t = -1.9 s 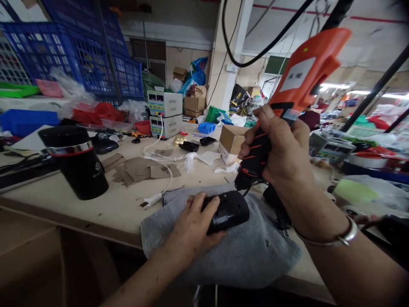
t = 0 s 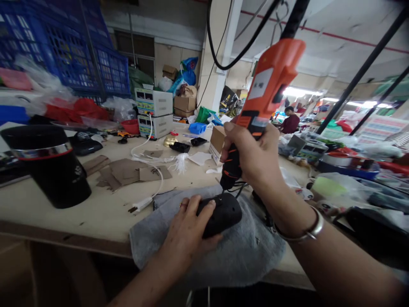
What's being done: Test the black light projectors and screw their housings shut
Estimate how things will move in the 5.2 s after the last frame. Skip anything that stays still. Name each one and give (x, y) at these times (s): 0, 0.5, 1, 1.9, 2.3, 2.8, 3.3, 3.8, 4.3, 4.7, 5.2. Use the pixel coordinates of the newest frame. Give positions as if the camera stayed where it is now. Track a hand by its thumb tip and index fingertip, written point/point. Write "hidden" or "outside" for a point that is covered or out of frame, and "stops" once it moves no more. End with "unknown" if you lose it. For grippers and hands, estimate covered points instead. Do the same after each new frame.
orange and black electric screwdriver: (256, 115) (282, 110) (214, 138) (214, 138) (214, 138) (214, 138) (181, 121) (200, 123) (219, 119) (258, 111) (244, 135)
black light projector: (219, 214) (215, 214) (206, 226) (224, 220) (225, 226) (211, 221) (207, 221) (207, 221) (208, 222) (209, 226) (209, 230)
left hand: (212, 233)/(215, 205) (206, 235)/(209, 198) (199, 229)/(190, 205) (204, 225)/(199, 197) (205, 234)/(200, 194) (204, 226)/(203, 204) (206, 242)/(201, 208) (202, 241)/(202, 208) (199, 241)/(205, 209) (200, 245)/(208, 214) (198, 246)/(208, 216)
right hand: (227, 120)/(232, 134) (255, 106)/(257, 121) (233, 245)/(231, 185) (237, 237)/(236, 203) (244, 226)/(231, 204) (223, 178)/(236, 190) (171, 117)/(195, 104) (191, 132)/(204, 115) unknown

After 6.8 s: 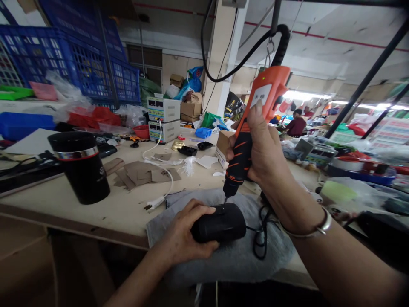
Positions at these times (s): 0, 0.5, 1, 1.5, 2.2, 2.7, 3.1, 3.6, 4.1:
orange and black electric screwdriver: (252, 130) (251, 127) (256, 124) (252, 123) (253, 122) (254, 117) (246, 127) (271, 126) (252, 142)
left hand: (211, 241)/(218, 212) (211, 242)/(218, 213) (212, 241)/(218, 212) (212, 242)/(219, 214) (211, 244)/(218, 215) (212, 243)/(219, 215) (210, 241)/(217, 212) (211, 238)/(219, 213) (209, 246)/(200, 204)
right hand: (255, 99)/(237, 129) (249, 100)/(234, 130) (246, 105)/(241, 131) (277, 86)/(237, 124) (276, 85)/(243, 123) (225, 126)/(234, 139) (227, 133)/(228, 140) (238, 132)/(245, 144) (238, 129)/(241, 139)

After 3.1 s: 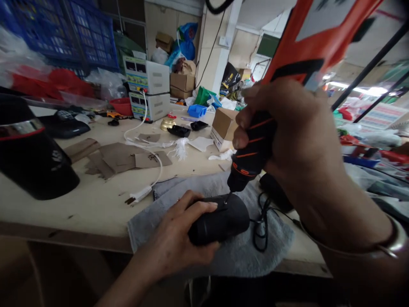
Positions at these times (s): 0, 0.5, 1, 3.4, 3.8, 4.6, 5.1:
orange and black electric screwdriver: (291, 77) (322, 82) (269, 115) hidden hidden hidden hidden
left hand: (207, 239)/(217, 208) (209, 238)/(220, 211) (206, 246)/(195, 197) unknown
right hand: (247, 93)/(248, 106) (276, 85)/(284, 112) (262, 89)/(259, 110) unknown

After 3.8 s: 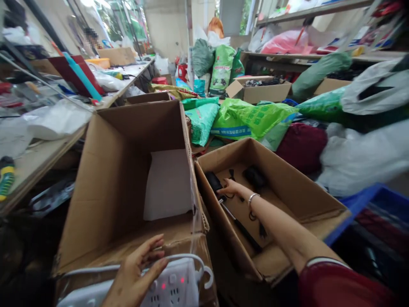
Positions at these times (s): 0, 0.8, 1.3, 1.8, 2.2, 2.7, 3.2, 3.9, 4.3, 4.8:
black light projector: (214, 182) (186, 246) (156, 272) (126, 258) (81, 265) (78, 278) (83, 276) hidden hidden hidden
left hand: (164, 256)/(162, 238) (191, 228)/(186, 194) (161, 255)/(160, 237) (121, 265)/(114, 238) (68, 296)/(74, 254) (86, 287)/(92, 255) (96, 278)/(97, 252) outside unknown
right hand: (220, 183)/(221, 181) (228, 235)/(217, 180) (210, 222)/(206, 184) (216, 216)/(220, 218) (165, 287)/(171, 286) (172, 304)/outside (169, 305)/outside unknown

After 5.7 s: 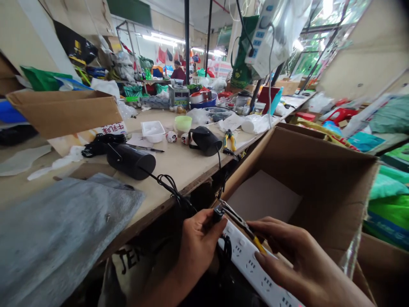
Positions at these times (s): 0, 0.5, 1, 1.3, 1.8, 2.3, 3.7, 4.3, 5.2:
black light projector: (230, 288) (231, 288) (231, 287) (229, 287) (225, 286) (224, 287) outside outside (263, 234)
yellow-handled needle-nose pliers: (252, 238) (254, 242) (247, 239) (249, 239) (243, 234) (239, 229) (181, 163) stops
left hand: (228, 218)/(226, 218) (228, 223)/(230, 219) (230, 224)/(231, 226) (231, 220)/(228, 224) (227, 219)/(224, 219) (226, 222)/(224, 226) (241, 270)/(246, 263) (218, 289)/(217, 267) (247, 227)/(247, 214)
right hand: (260, 256)/(248, 227) (259, 252)/(239, 237) (259, 256)/(240, 229) (260, 254)/(246, 242) (251, 245)/(232, 235) (249, 245)/(235, 234) (314, 282)/(287, 260) outside outside

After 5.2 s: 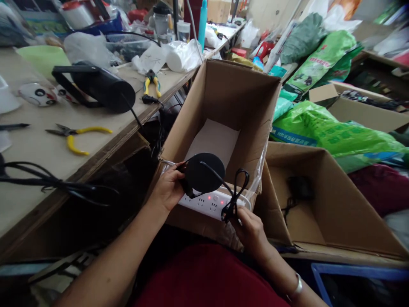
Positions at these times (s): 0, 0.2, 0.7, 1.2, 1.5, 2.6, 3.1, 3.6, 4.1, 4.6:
black light projector: (203, 174) (202, 175) (206, 166) (209, 167) (216, 168) (247, 172) (241, 175) (238, 180) (237, 187) (243, 194)
left hand: (187, 176)/(185, 164) (189, 169)/(189, 158) (199, 160)/(199, 151) (203, 158)/(201, 149) (204, 162)/(202, 152) (234, 190)/(237, 180) (231, 200)/(231, 164) (215, 188)/(214, 162) (224, 194)/(217, 157) (234, 168)/(225, 176)

